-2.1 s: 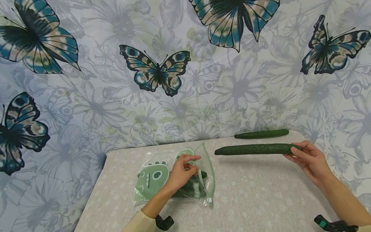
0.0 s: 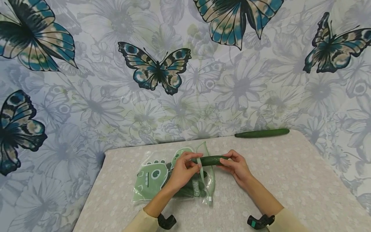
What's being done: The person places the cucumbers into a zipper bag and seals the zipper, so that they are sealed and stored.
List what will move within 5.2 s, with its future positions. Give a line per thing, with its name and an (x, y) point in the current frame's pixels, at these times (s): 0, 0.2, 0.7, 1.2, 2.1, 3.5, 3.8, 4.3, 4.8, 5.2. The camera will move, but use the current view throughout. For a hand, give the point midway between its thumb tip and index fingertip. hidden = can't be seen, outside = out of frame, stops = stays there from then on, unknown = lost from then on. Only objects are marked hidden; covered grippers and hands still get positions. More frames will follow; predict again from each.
thick dark green cucumber: (195, 162) (190, 162) (180, 164) (177, 165) (170, 166) stops
slender green cucumber: (263, 133) (263, 133) (263, 133) (263, 133) (263, 133) (263, 134) (264, 134) (265, 135) (263, 135) (257, 141)
right hand: (217, 159) (212, 159) (202, 161) (202, 163) (202, 164) (281, 130) (280, 132) (280, 136) (281, 135) (278, 142)

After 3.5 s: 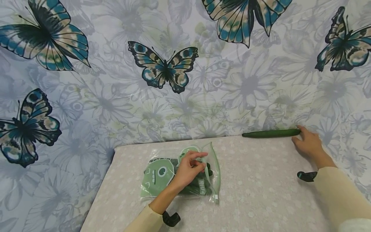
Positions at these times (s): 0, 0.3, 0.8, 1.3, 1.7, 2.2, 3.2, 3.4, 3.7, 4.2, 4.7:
slender green cucumber: (271, 134) (273, 135) (273, 135) (271, 135) (264, 141) (251, 150) (214, 156) (207, 155) (199, 155) (192, 155) (189, 155)
right hand: (291, 131) (290, 133) (290, 137) (290, 135) (287, 142) (274, 150) (234, 154) (226, 154) (218, 154) (207, 155) (207, 155)

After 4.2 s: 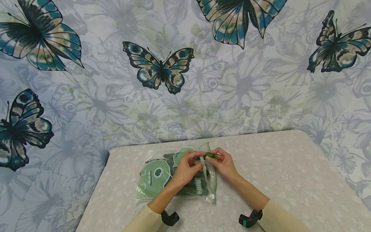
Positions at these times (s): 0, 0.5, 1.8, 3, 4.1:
slender green cucumber: (188, 155) (185, 155) (178, 156) stops
left hand: (200, 158) (200, 158) (206, 160) (205, 198) (203, 191)
right hand: (203, 156) (203, 155) (221, 159) (210, 197) (211, 167)

